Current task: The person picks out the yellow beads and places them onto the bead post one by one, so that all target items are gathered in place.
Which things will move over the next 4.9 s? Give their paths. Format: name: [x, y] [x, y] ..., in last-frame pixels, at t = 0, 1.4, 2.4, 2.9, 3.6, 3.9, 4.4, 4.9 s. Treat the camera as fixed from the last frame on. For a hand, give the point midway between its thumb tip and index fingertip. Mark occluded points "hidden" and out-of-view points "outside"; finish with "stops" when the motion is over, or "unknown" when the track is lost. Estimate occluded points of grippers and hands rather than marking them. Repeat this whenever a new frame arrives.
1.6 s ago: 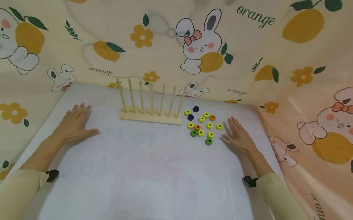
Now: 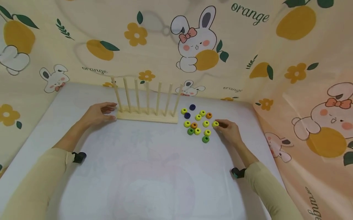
yellow bead: [216, 124] [217, 105] [196, 82] [181, 76] [159, 72] [151, 71] [134, 71] [121, 71]
right hand: [218, 124] [219, 105] [199, 83] [184, 76] [163, 73] [155, 72] [138, 72] [125, 72]

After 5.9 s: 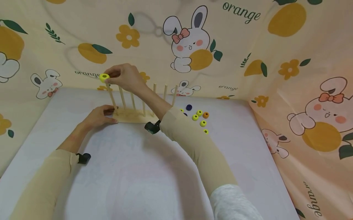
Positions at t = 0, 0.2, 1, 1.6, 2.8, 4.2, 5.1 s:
yellow bead: [104, 77] [105, 79] [117, 114] stops
right hand: [108, 79] [109, 81] [110, 76] [121, 68] [180, 73] [209, 105] [212, 129]

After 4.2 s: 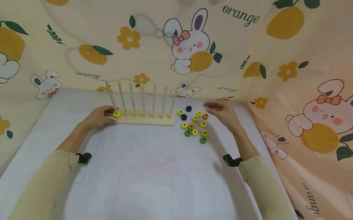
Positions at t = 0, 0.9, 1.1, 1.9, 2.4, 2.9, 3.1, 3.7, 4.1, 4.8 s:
yellow bead: [205, 133] [205, 133] [205, 133] [204, 133] [205, 131] [206, 122] [205, 118] [200, 102] [193, 92] [182, 80]
right hand: [208, 106] [212, 129] [211, 132] [207, 133] [209, 130] [209, 122] [209, 117] [203, 102] [197, 92] [187, 80]

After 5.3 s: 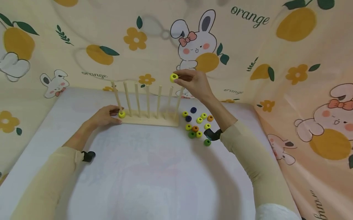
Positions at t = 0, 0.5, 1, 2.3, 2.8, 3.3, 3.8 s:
yellow bead: [174, 77] [160, 75] [147, 71] [112, 76] [111, 80] [112, 83] [115, 93]
right hand: [177, 78] [163, 76] [150, 72] [116, 76] [116, 81] [116, 84] [118, 83]

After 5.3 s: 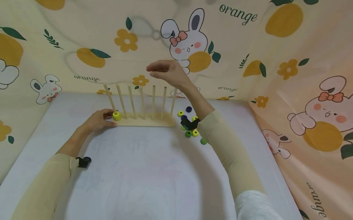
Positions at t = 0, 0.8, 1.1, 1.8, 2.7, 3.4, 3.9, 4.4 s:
right hand: [153, 71] [180, 80] [187, 85] [205, 101] [208, 120] [206, 125] [206, 124] [207, 119]

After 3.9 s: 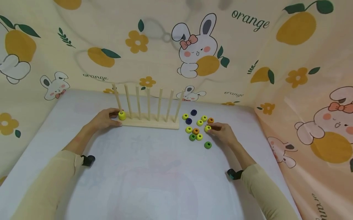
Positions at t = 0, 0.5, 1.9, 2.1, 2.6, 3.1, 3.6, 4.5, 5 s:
yellow bead: [208, 128] [210, 123] [204, 97] [201, 92] [189, 85] [177, 82] [162, 79] [139, 77] [126, 76]
right hand: [211, 128] [213, 122] [206, 97] [203, 93] [191, 85] [179, 82] [164, 81] [141, 78] [128, 77]

